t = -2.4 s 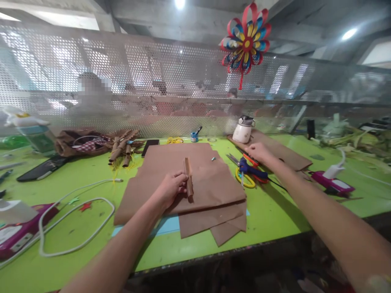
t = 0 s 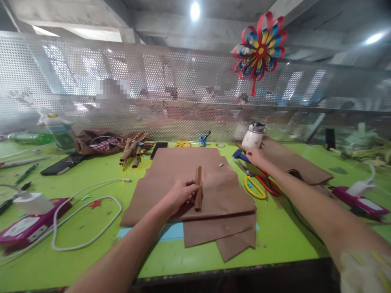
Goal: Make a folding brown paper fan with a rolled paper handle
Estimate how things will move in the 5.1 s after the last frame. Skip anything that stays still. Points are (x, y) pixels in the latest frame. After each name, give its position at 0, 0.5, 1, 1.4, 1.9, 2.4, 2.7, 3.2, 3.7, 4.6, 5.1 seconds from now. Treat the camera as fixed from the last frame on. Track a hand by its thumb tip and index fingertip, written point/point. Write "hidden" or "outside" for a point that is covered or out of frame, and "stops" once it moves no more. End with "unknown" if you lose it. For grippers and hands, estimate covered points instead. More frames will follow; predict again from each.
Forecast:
pleated brown paper strip: (199, 187) (196, 184) (195, 180) (190, 175) (179, 168) (182, 166) (183, 166) (182, 165) (183, 165) (186, 168) (187, 168)
large scissors with red and yellow handles: (252, 179) (252, 178) (265, 177) (264, 163) (223, 218) (219, 205) (220, 203) (220, 205) (217, 206) (215, 209) hidden
left hand: (201, 189)/(200, 189) (198, 186)/(198, 185) (197, 181)/(195, 182) (192, 175)/(190, 177) (180, 168)/(180, 166) (183, 168)/(183, 165) (184, 168)/(184, 164) (183, 167)/(183, 165) (184, 167)/(186, 164) (187, 170)/(190, 165) (191, 174)/(194, 168)
right hand: (244, 155)/(245, 154) (255, 187)/(250, 176) (258, 179)/(261, 179) (260, 171)/(255, 167) (226, 202)/(213, 231) (221, 197)/(212, 217) (224, 194)/(212, 215) (227, 196)/(213, 215) (227, 196)/(211, 219) (217, 219)/(204, 217) unknown

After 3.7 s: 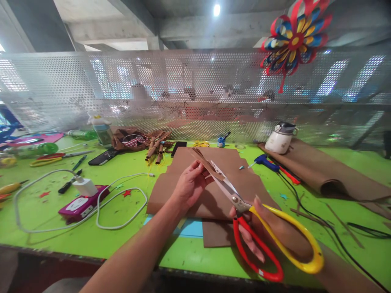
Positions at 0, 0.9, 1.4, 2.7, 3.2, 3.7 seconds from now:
pleated brown paper strip: (205, 164) (208, 166) (209, 166) (209, 168) (211, 169) (212, 171)
left hand: (206, 165)/(207, 162) (209, 169)/(211, 164) (213, 172)/(215, 166) (214, 175)/(218, 169) (215, 175)/(218, 170) (215, 176)/(219, 172)
right hand: (251, 199)/(233, 220) (240, 221)/(225, 217) unknown

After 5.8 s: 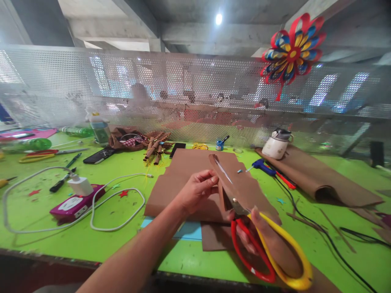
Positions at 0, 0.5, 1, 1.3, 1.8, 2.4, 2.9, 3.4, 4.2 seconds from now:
pleated brown paper strip: (219, 178) (219, 178) (221, 179) (220, 179) (218, 179) (215, 187) (220, 204) (216, 207) (217, 211)
large scissors with red and yellow handles: (242, 212) (240, 212) (248, 211) (246, 211) (243, 208) (310, 234) (304, 204) (299, 209) (295, 212)
left hand: (220, 179)/(224, 179) (220, 179)/(223, 178) (221, 179)/(224, 180) (221, 179)/(224, 179) (219, 179)/(222, 179) (218, 181)/(220, 184) (224, 204)/(223, 212) (224, 206)/(220, 217) (224, 210)/(218, 219)
right hand: (248, 210)/(231, 224) (249, 209)/(233, 222) (252, 204)/(243, 227) (253, 206)/(240, 228) (249, 204)/(239, 215) (320, 254)/(307, 227) (311, 221)/(300, 197) (304, 223)/(294, 202) (305, 223)/(289, 207)

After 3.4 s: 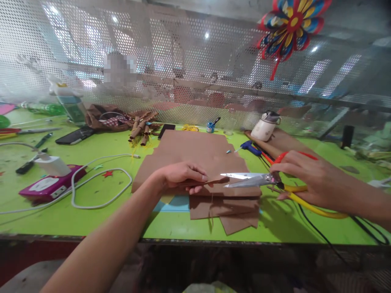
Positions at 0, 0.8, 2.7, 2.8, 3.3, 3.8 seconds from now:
pleated brown paper strip: (202, 182) (202, 186) (201, 185) (200, 186) (199, 187) (209, 171)
large scissors with red and yellow handles: (276, 181) (273, 184) (268, 184) (267, 185) (265, 186) (282, 165)
left hand: (209, 181)/(205, 191) (209, 184)/(203, 193) (209, 184)/(208, 194) (209, 184)/(206, 194) (209, 185)/(213, 195) (212, 174)/(211, 179)
right hand: (279, 192)/(273, 175) (280, 192)/(268, 180) (274, 194)/(263, 181) (272, 194)/(262, 182) (269, 195)/(259, 184) (277, 171)/(280, 166)

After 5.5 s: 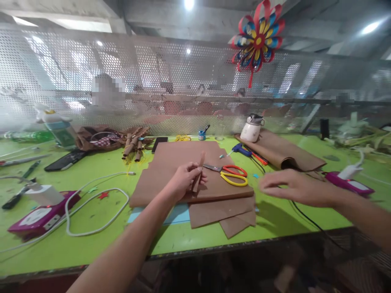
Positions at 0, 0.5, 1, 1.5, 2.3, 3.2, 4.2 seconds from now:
pleated brown paper strip: (199, 173) (203, 167) (205, 171) (205, 172) (205, 173) (207, 171) (209, 171)
left hand: (203, 169)/(201, 170) (208, 171)/(204, 166) (208, 169)/(206, 168) (208, 171)/(203, 169) (200, 166)/(198, 162) (209, 169)/(212, 168) (213, 175)/(212, 176)

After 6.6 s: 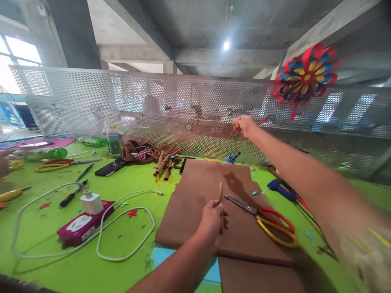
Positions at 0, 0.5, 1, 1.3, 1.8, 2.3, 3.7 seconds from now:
length of yellow string: (232, 138) (226, 193) (223, 225) (223, 231) (226, 245) (223, 241) (226, 233)
left hand: (224, 205)/(224, 206) (224, 204)/(222, 202) (225, 205)/(233, 207) (224, 204)/(229, 207) (227, 197)/(232, 210) (226, 195)/(232, 208) (220, 192)/(224, 195)
right hand: (232, 120)/(231, 122) (240, 214)/(242, 221) (230, 267)/(233, 277) (232, 269)/(235, 279) (247, 227)/(241, 230) (236, 191)/(227, 192) (240, 245)/(235, 246)

